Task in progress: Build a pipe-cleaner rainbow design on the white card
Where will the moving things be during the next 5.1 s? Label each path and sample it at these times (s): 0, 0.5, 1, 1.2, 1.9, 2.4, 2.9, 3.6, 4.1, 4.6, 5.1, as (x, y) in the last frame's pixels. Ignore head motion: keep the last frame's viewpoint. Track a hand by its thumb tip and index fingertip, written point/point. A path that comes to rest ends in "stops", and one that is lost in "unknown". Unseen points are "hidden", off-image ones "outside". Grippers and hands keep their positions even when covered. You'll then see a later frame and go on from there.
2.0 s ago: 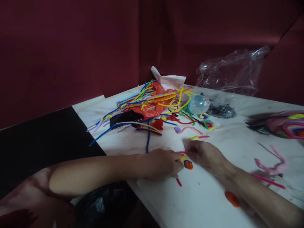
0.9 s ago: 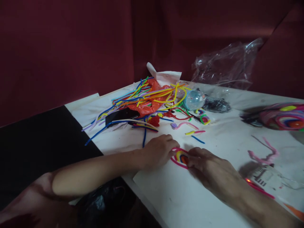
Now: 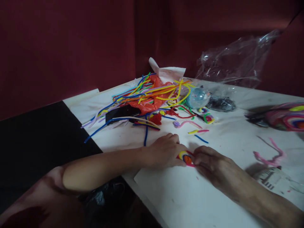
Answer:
left hand: (187, 166)/(189, 152) (187, 166)/(187, 154) (179, 157)/(179, 152) (178, 156)/(180, 153) (188, 166)/(186, 153) (188, 164)/(185, 159) (190, 165)/(187, 161) (191, 166)/(191, 160) (190, 164)/(191, 156) (191, 167)/(191, 154) (191, 165)/(193, 157)
right hand: (198, 162)/(193, 167) (197, 163)/(197, 166) (196, 163)/(198, 169) (196, 163)/(198, 170) (197, 165)/(199, 171) (198, 165)/(198, 170) (198, 165)/(200, 171) (198, 166)/(199, 171) (200, 167)/(201, 173) (199, 167)/(197, 168) (199, 167)/(198, 171)

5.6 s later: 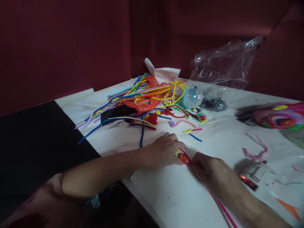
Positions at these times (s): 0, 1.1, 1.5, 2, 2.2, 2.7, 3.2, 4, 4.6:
long pink pipe cleaner: (187, 156) (186, 155) (185, 153) (186, 154) (187, 154) (183, 149) (182, 149) (180, 146) (182, 149)
left hand: (183, 165)/(186, 150) (181, 185)/(183, 150) (181, 170)/(184, 133) (180, 174)/(187, 142) (181, 170)/(188, 144) (186, 194)/(186, 171) (175, 148)/(178, 140) (157, 150)/(160, 154) (163, 159)/(162, 159)
right hand: (192, 165)/(193, 169) (191, 163)/(194, 169) (191, 163)/(194, 169) (191, 163)/(194, 169) (192, 163)/(193, 167) (193, 163)/(193, 168) (192, 159)/(197, 167) (194, 156)/(198, 160) (191, 154)/(196, 160)

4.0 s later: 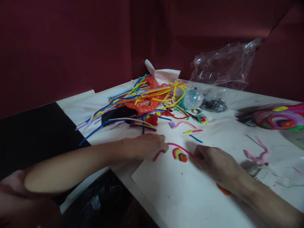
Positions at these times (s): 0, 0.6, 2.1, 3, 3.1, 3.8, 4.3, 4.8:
long pink pipe cleaner: (181, 148) (182, 150) (188, 162) (185, 154) (185, 153) (187, 155) stops
left hand: (158, 152)/(161, 155) (164, 160)/(163, 160) (183, 161)/(184, 159) (175, 161)/(177, 155) (176, 161)/(177, 155) (180, 160)/(177, 157) (181, 159)/(181, 157) (180, 160)/(185, 155)
right hand: (195, 157)/(199, 162) (192, 156)/(197, 161) (192, 161)/(189, 164) (193, 163)/(193, 167) (194, 163)/(192, 167) (189, 160)/(193, 168) (191, 163)/(191, 167) (192, 164)/(189, 167)

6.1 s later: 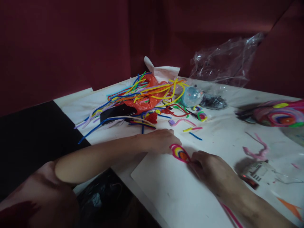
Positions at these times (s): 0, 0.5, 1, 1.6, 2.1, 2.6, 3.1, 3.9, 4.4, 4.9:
left hand: (175, 152)/(178, 151) (174, 150)/(173, 153) (172, 152)/(178, 152) (177, 156)/(177, 154) (174, 155)/(177, 156) (174, 153)/(177, 153) (179, 162)/(173, 149) (179, 160)/(176, 152) (179, 159)/(177, 152) (182, 179)/(186, 157)

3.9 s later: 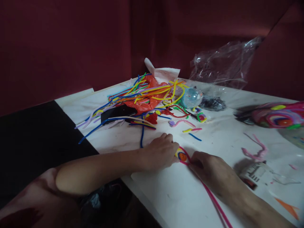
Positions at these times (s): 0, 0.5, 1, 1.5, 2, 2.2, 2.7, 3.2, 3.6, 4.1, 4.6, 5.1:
long pink pipe cleaner: (186, 153) (187, 153) (185, 151) (185, 152) (185, 153) (185, 152) (188, 157) (189, 161) (187, 155) (186, 154) (187, 153) (185, 152)
left hand: (179, 160)/(176, 153) (179, 159)/(177, 153) (182, 179)/(185, 158) (182, 188)/(180, 159) (185, 194)/(182, 158) (187, 202)/(184, 163) (187, 158)/(185, 158) (187, 163)/(187, 161) (181, 156)/(187, 149) (176, 154)/(178, 153) (180, 157)/(179, 154) (177, 157)/(174, 150)

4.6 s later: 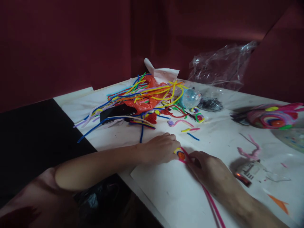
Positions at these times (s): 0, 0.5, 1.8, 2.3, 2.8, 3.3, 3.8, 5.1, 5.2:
long pink pipe cleaner: (186, 153) (184, 151) (187, 160) (186, 159) (188, 160) (187, 159) (186, 158) (184, 152) (184, 151)
left hand: (179, 156)/(177, 153) (176, 156)/(173, 150) (186, 160)/(180, 161) (186, 160)/(183, 160) (185, 159)/(184, 160) (186, 160)/(184, 159) (186, 159)/(184, 159) (183, 157)/(187, 145) (180, 152)/(183, 144)
right hand: (190, 161)/(188, 163) (189, 162)/(188, 165) (188, 161)/(189, 167) (190, 162)/(189, 166) (193, 165)/(192, 169) (191, 163)/(190, 167) stops

